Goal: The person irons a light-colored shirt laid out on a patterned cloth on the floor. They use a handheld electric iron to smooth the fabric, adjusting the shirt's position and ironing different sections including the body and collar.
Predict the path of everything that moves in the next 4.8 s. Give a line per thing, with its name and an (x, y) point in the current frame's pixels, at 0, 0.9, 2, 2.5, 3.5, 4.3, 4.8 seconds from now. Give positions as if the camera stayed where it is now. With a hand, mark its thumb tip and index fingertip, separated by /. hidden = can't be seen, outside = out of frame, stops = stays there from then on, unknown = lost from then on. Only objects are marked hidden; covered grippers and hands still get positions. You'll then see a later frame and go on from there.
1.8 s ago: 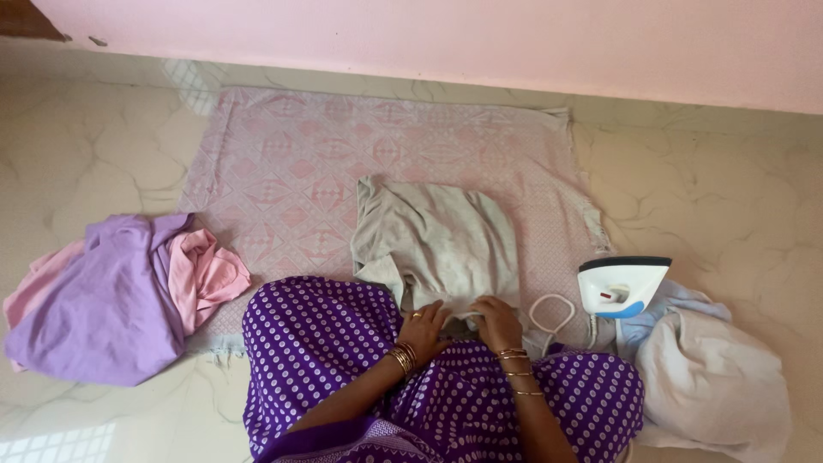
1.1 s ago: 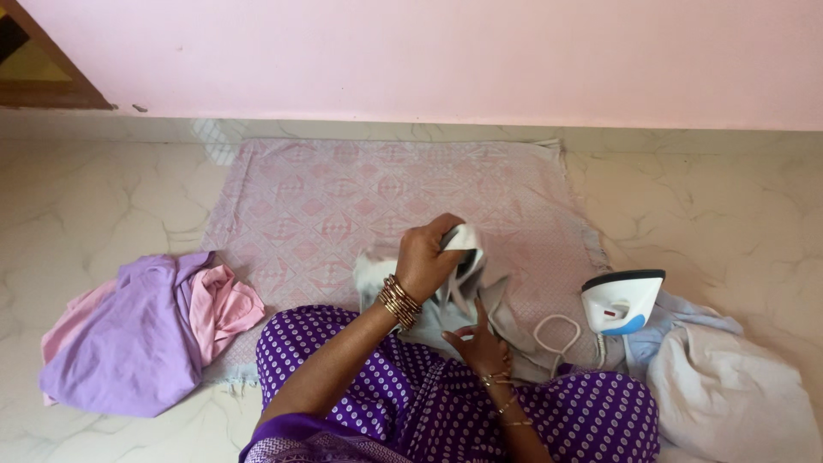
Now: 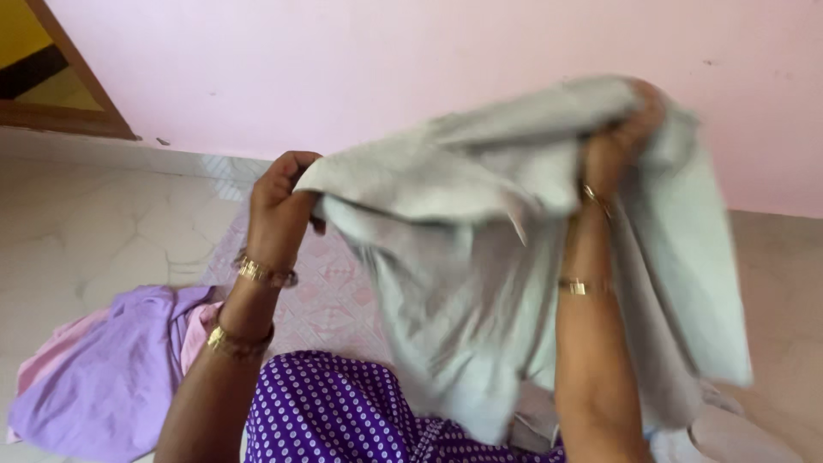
light grey polo shirt: (502, 238) (417, 269) (398, 143) (399, 249) (416, 260) (409, 258) (401, 259)
left hand: (315, 186)/(325, 170) (319, 286)/(318, 288) (238, 28)/(242, 58) (347, 362)/(343, 358) (374, 355)/(376, 350) (409, 349)/(400, 346) (440, 339)/(433, 316)
right hand: (536, 110)/(556, 89) (445, 326)/(458, 313) (625, 89)/(620, 79) (536, 328)/(540, 315) (533, 310)/(541, 312) (515, 320)/(529, 310) (492, 318)/(510, 304)

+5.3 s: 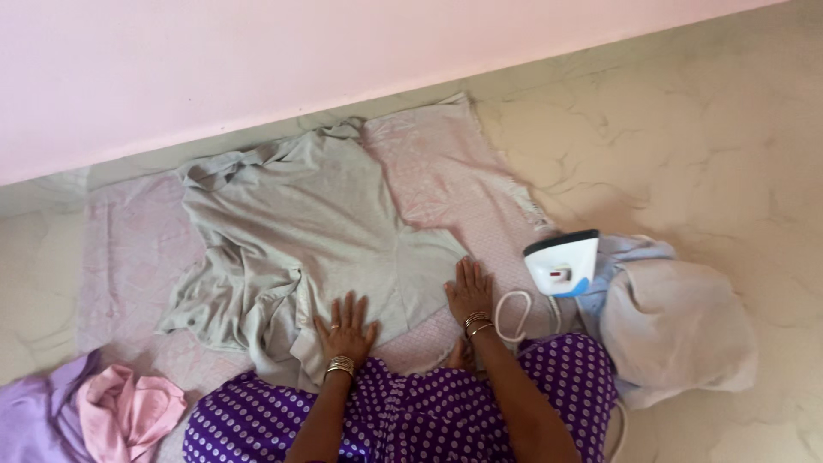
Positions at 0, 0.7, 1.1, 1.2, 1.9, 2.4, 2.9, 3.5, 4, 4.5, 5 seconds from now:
white and blue electric iron: (562, 264) (575, 265) (561, 253) (534, 253) (439, 266) (458, 285) stops
right hand: (447, 285)/(461, 262) (561, 280)/(605, 281) (549, 269)/(578, 260) (534, 267)/(562, 251) (463, 237)/(479, 223) (504, 282)/(514, 261) (534, 341)/(539, 341) (594, 287)/(590, 275) (496, 395)/(505, 363) (648, 285)/(650, 280) (561, 357)/(558, 352)

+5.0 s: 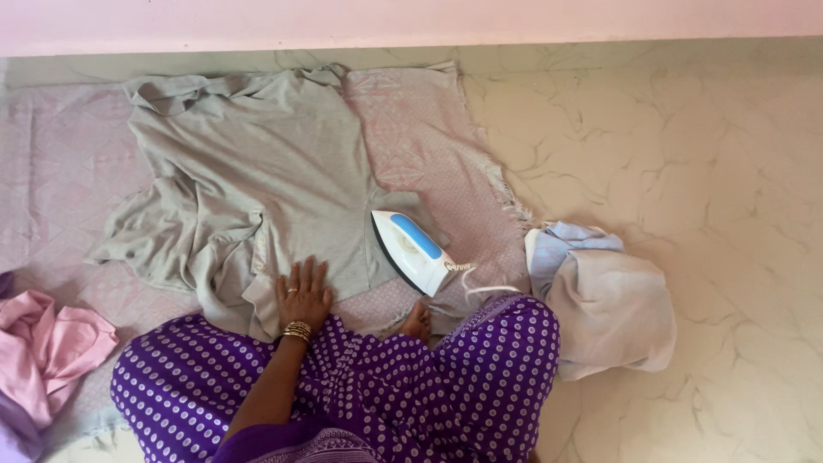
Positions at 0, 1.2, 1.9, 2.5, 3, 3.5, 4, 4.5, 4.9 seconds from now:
white and blue electric iron: (410, 252) (410, 252) (410, 252) (410, 252) (410, 252) (420, 242) (403, 202) (436, 202) (450, 209)
left hand: (328, 286)/(323, 259) (330, 288)/(325, 261) (543, 296)/(549, 271) (499, 257)/(500, 250) (359, 276)/(349, 251) (354, 261)/(341, 237) stops
right hand: (493, 320)/(491, 316) (662, 345)/(646, 341) outside/(787, 365) (733, 448)/(739, 456) (523, 275)/(525, 263) (420, 242)/(432, 212) (409, 201)/(418, 173) (440, 199)/(451, 172) (455, 207)/(465, 179)

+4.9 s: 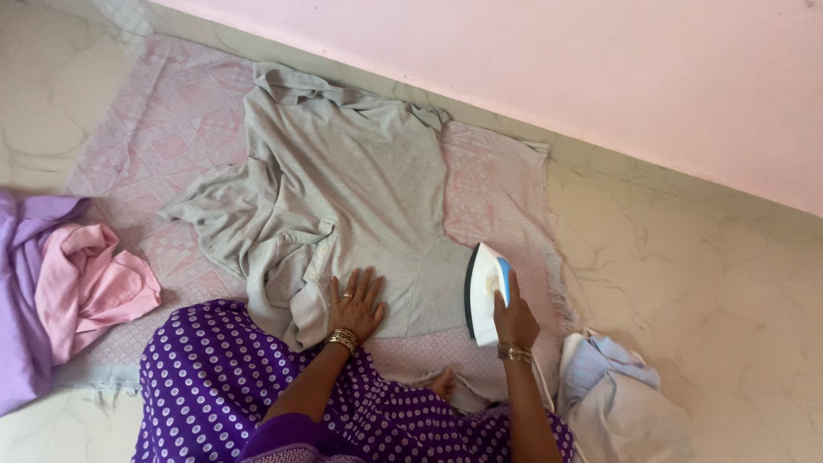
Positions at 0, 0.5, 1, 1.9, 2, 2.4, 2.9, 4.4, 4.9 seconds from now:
white and blue electric iron: (489, 293) (483, 313) (450, 267) (439, 291) (440, 302) (453, 265) (465, 262) (464, 295) (448, 303)
right hand: (496, 294)/(515, 272) (495, 317)/(520, 292) (456, 261)/(480, 241) (445, 285)/(470, 262) (445, 298)/(471, 275) (457, 257)/(481, 236) (471, 254)/(495, 230) (472, 296)/(483, 266) (455, 304)/(464, 272)

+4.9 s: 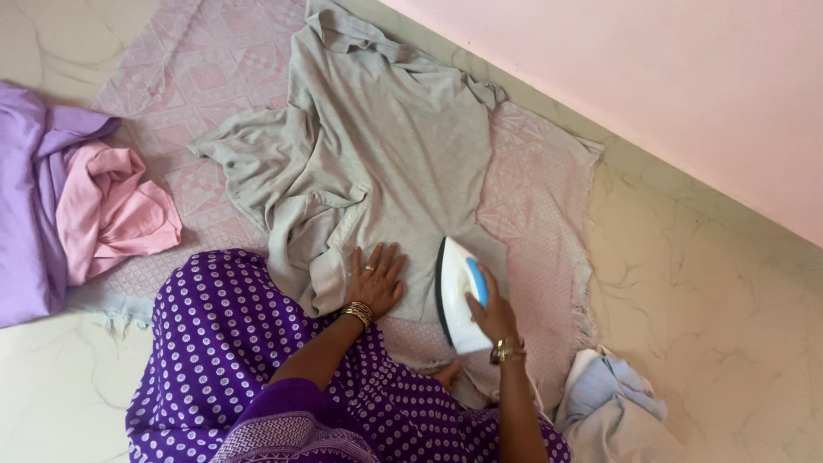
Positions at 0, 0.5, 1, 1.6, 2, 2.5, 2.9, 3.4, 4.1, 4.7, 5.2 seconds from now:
white and blue electric iron: (462, 293) (447, 299) (453, 283) (449, 283) (463, 257) (476, 269) (483, 295) (493, 304) (475, 306) (465, 283) (460, 282)
right hand: (466, 295)/(481, 264) (454, 303)/(466, 270) (454, 284)/(474, 251) (451, 282)/(474, 252) (470, 246)/(495, 225) (487, 257)/(515, 240) (497, 288)/(526, 271) (502, 301)/(529, 284) (479, 304)/(500, 276) (470, 279)/(496, 258) (467, 277)/(496, 259)

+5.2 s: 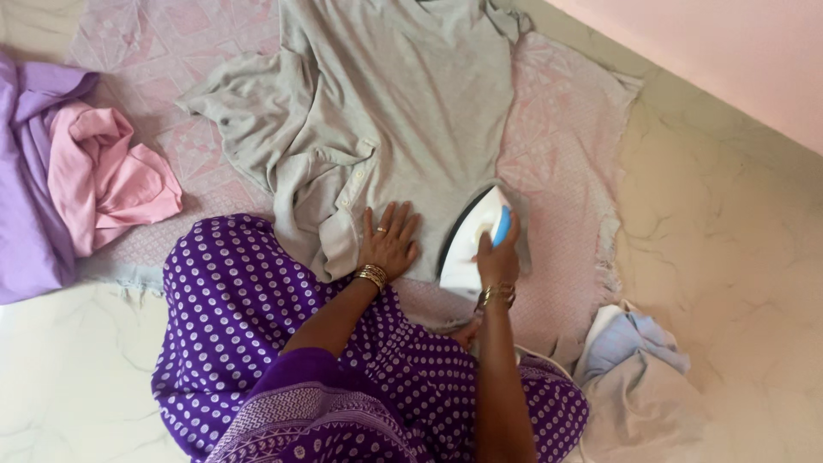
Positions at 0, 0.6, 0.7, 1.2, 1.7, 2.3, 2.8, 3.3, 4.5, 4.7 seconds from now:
white and blue electric iron: (477, 239) (478, 235) (488, 222) (486, 234) (497, 241) (515, 238) (503, 273) (540, 311) (583, 292) (587, 290)
left hand: (414, 245)/(415, 214) (413, 246)/(415, 216) (414, 245)/(415, 214) (415, 245)/(417, 214) (415, 243)/(416, 213) (414, 242)/(415, 213) (408, 248)/(410, 218) (392, 269)/(398, 239) stops
right hand: (485, 234)/(517, 215) (489, 228)/(519, 208) (498, 210)/(528, 191) (500, 223)/(530, 207) (511, 232)/(543, 217) (531, 229)/(563, 215) (515, 266)/(546, 247) (554, 308)/(596, 298) (558, 307)/(592, 310) (550, 313)/(571, 320)

